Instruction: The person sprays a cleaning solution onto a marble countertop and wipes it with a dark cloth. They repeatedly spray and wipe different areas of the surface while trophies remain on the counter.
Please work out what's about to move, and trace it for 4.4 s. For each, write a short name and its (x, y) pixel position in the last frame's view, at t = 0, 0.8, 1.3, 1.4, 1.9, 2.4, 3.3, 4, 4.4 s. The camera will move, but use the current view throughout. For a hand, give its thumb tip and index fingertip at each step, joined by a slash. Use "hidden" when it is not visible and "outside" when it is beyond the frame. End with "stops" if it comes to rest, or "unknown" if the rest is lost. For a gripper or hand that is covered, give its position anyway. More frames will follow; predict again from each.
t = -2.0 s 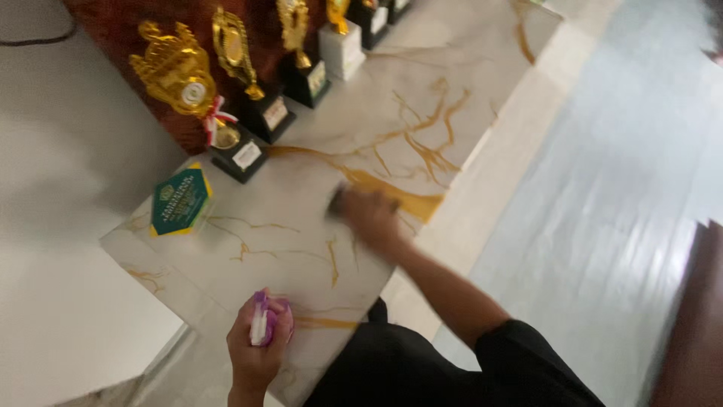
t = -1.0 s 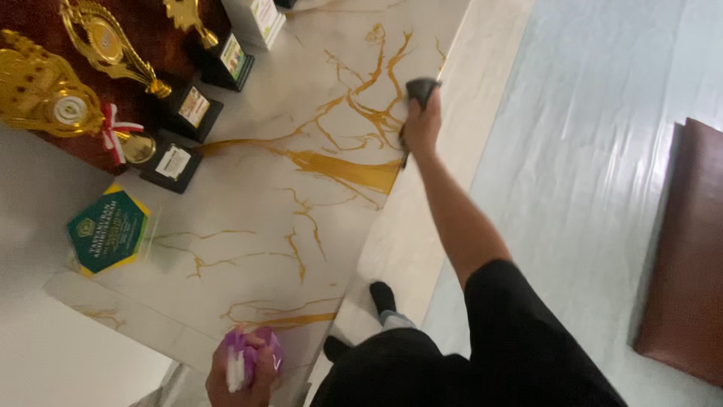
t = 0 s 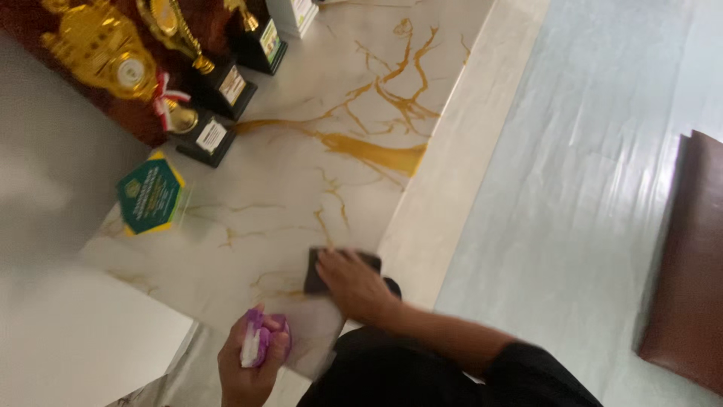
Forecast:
purple spray bottle: (262, 338) outside outside (235, 406) outside outside outside outside outside
dark cleaning cloth: (337, 271) (346, 228) (306, 221) (266, 258) (270, 266) (300, 303) (254, 314) (251, 249) (141, 299)
left hand: (280, 336)/(261, 309) (214, 404)/(196, 378) (243, 400)/(219, 379) (252, 393)/(222, 377) (256, 400)/(225, 389) (234, 398)/(207, 383) (236, 394)/(220, 366) outside outside
right hand: (334, 289)/(328, 261) (331, 240)/(335, 213) (303, 240)/(286, 218) (266, 281)/(246, 263) (282, 278)/(259, 267) (309, 320)/(291, 305) (244, 291)/(240, 293) (244, 267)/(231, 251) (129, 323)/(114, 300)

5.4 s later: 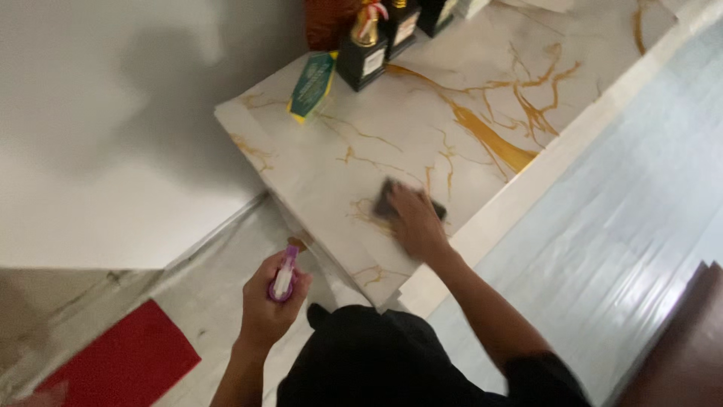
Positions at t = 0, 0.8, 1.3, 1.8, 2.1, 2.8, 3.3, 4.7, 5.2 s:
purple spray bottle: (284, 277) (335, 273) (336, 271) (349, 225) (366, 216) (400, 215) (403, 201) (419, 186) (438, 184)
dark cleaning cloth: (404, 205) (372, 174) (361, 178) (420, 217) (472, 209) (411, 126) (420, 90) (503, 139) (505, 155)
left hand: (307, 278)/(294, 256) (347, 267)/(324, 252) (352, 264)/(331, 251) (364, 227)/(346, 204) (380, 220)/(368, 196) (409, 213)/(400, 201) (415, 195)/(394, 182) (430, 189)/(422, 168) (449, 187)/(440, 164)
right hand: (389, 219)/(387, 202) (363, 194)/(350, 176) (360, 193)/(344, 173) (416, 205)/(411, 185) (458, 215)/(456, 193) (408, 137)/(400, 118) (420, 101)/(416, 93) (485, 143)/(496, 120) (490, 165)/(493, 151)

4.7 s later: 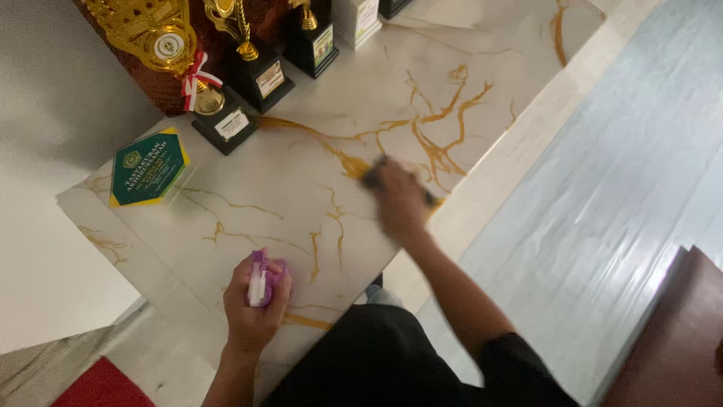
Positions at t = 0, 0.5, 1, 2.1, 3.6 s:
purple spray bottle: (265, 280) (288, 273) (325, 246) (360, 211) (347, 231)
dark cleaning cloth: (394, 184) (404, 199) (445, 169) (388, 120) (408, 122)
left hand: (285, 278)/(267, 258) (307, 271)/(288, 250) (341, 244)/(327, 227) (377, 204)/(351, 188) (370, 234)/(349, 213)
right hand: (377, 191)/(383, 165) (387, 213)/(390, 196) (429, 182)/(434, 159) (385, 128)/(372, 111) (406, 130)/(402, 120)

